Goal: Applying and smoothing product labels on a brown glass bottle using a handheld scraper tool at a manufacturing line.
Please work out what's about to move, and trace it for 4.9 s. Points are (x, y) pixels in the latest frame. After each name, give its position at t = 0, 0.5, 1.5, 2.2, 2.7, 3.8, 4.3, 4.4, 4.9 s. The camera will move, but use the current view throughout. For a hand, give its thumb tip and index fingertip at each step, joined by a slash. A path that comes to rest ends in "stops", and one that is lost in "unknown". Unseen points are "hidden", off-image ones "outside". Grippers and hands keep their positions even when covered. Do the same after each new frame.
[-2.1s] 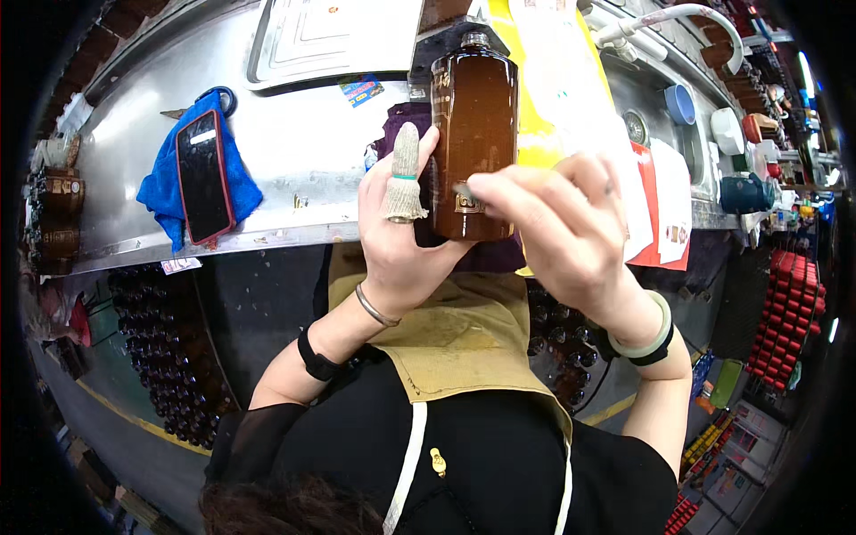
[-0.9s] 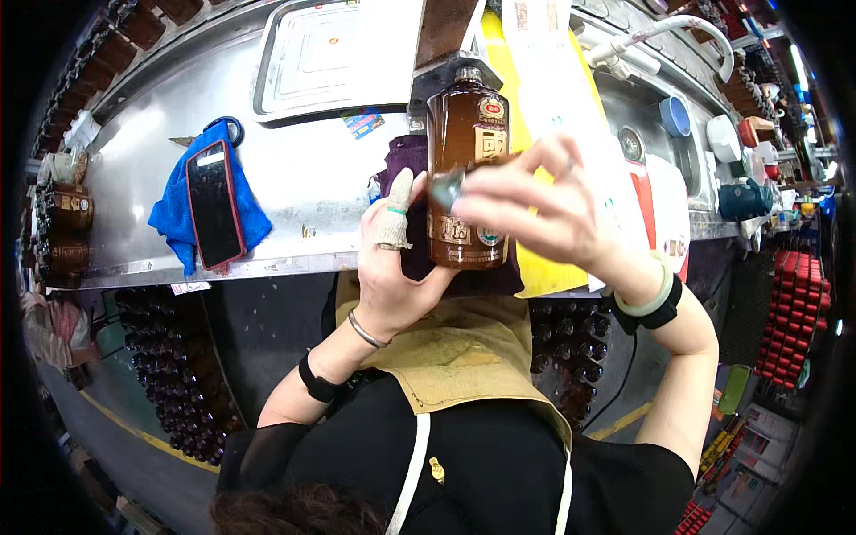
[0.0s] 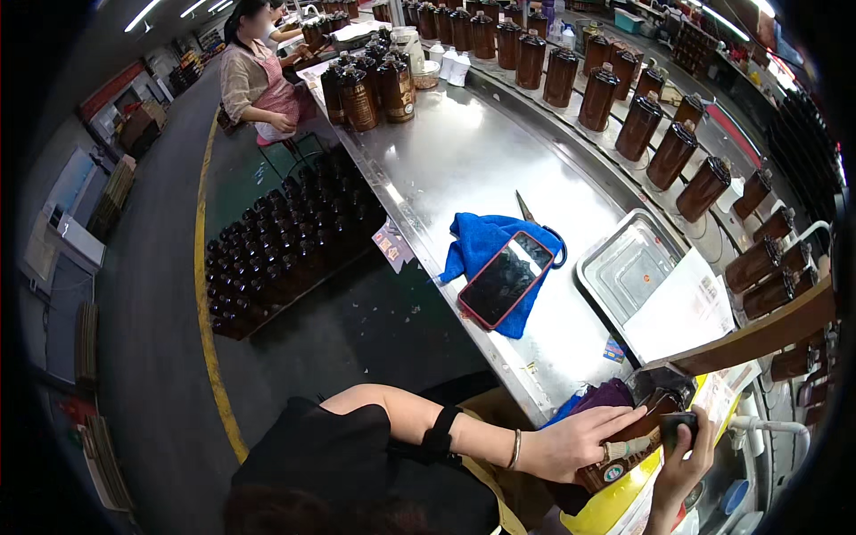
dark green scraper: (678, 429) (688, 435) (665, 497) (655, 500) (644, 505) (636, 497) (637, 504) (637, 502) (579, 490)
left hand: (601, 473)/(644, 437) (592, 465)/(631, 428) (596, 469)/(637, 446) (583, 464)/(616, 466) (573, 455)/(601, 456) (569, 460)/(607, 438) (564, 459)/(593, 468) (569, 459)/(600, 460) (568, 459)/(608, 436)
right hand: (694, 425)/(701, 410) (687, 446)/(693, 434) (668, 501)/(680, 500) (665, 502)/(675, 500) (653, 512)/(664, 505) (641, 503)/(657, 497) (641, 509)/(654, 507) (638, 507)/(652, 505) (576, 508)/(592, 494)

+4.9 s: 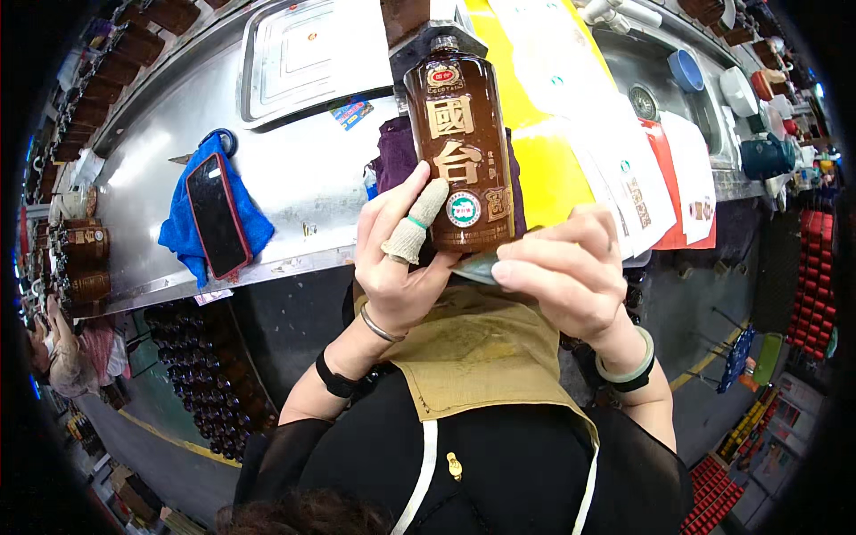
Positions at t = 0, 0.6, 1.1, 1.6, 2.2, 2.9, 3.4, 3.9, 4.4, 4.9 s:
dark green scraper: (484, 269) (449, 133) (431, 268) (500, 146) (463, 229) (435, 297) (449, 279) (574, 174) (485, 245) (494, 217)
left hand: (453, 239)/(439, 184) (456, 232)/(405, 161) (454, 232)/(404, 160) (441, 232)/(412, 166) (456, 227)/(413, 160) (459, 238)/(414, 162) (448, 231)/(421, 163) (447, 235)/(480, 199) (435, 248)/(446, 198) (439, 238)/(431, 185)
right hand: (517, 281)/(500, 259) (496, 150)/(481, 133) (472, 253)/(450, 239) (515, 170)/(506, 156) (503, 256)/(478, 236) (491, 296)/(465, 275) (485, 287)/(463, 273) (570, 173)/(589, 148) (499, 258)/(491, 238) (507, 249)/(497, 232)

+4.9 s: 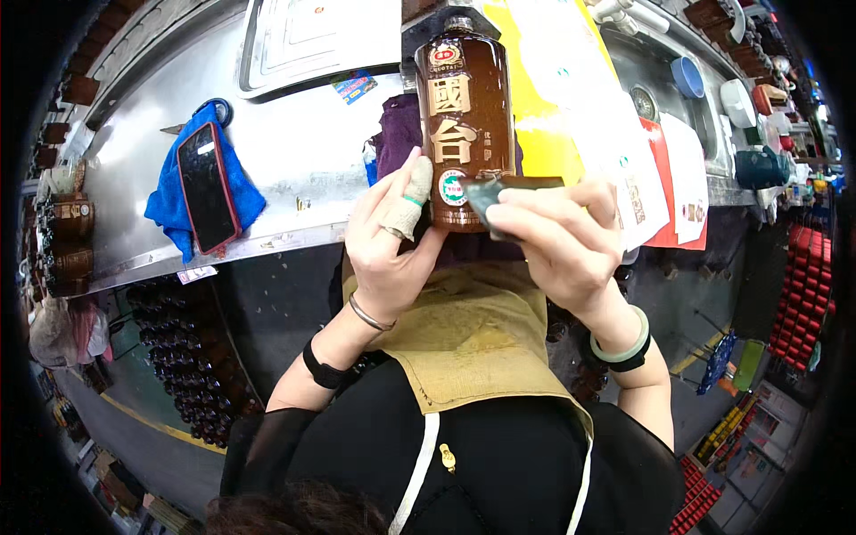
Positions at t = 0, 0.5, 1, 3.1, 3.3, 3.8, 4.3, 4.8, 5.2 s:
dark green scraper: (498, 198) (475, 241) (500, 195) (463, 163) (461, 54) (467, 104) (481, 151) (484, 254) (548, 217)
left hand: (436, 219)/(434, 164) (433, 223)/(430, 161) (441, 219)/(425, 144) (444, 219)/(409, 140) (443, 218)/(407, 136) (427, 221)/(417, 147) (431, 218)/(416, 143) (446, 218)/(448, 169) (440, 224)/(440, 203)
right hand: (509, 232)/(501, 213) (509, 240)/(493, 233) (518, 229)/(504, 211) (512, 132)/(489, 119) (477, 65)/(476, 31) (510, 127)/(495, 112) (515, 190)/(493, 174) (503, 253)/(507, 228) (555, 204)/(560, 189)

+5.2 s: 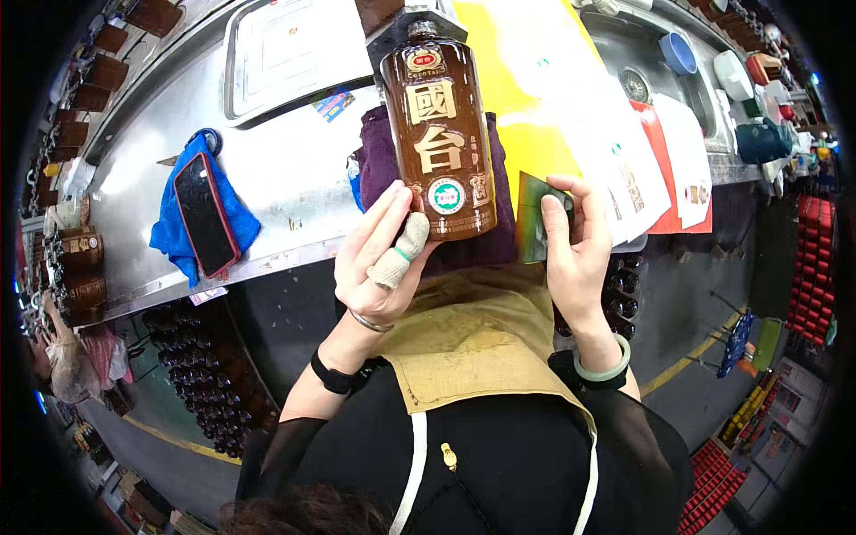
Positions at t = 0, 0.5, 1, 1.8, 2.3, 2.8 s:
dark green scraper: (539, 217) (538, 215) (510, 220) (454, 231) (489, 182) (562, 186)
left hand: (430, 231)/(424, 212) (454, 224)/(486, 211) (424, 226)/(364, 166) (453, 224)/(386, 139) (424, 221)/(398, 145) (463, 250)/(354, 107)
right hand: (545, 202)/(550, 186) (551, 199)/(551, 175) (460, 272)/(430, 244) (497, 240)/(466, 236) (512, 215)/(494, 210) (568, 195)/(576, 168)

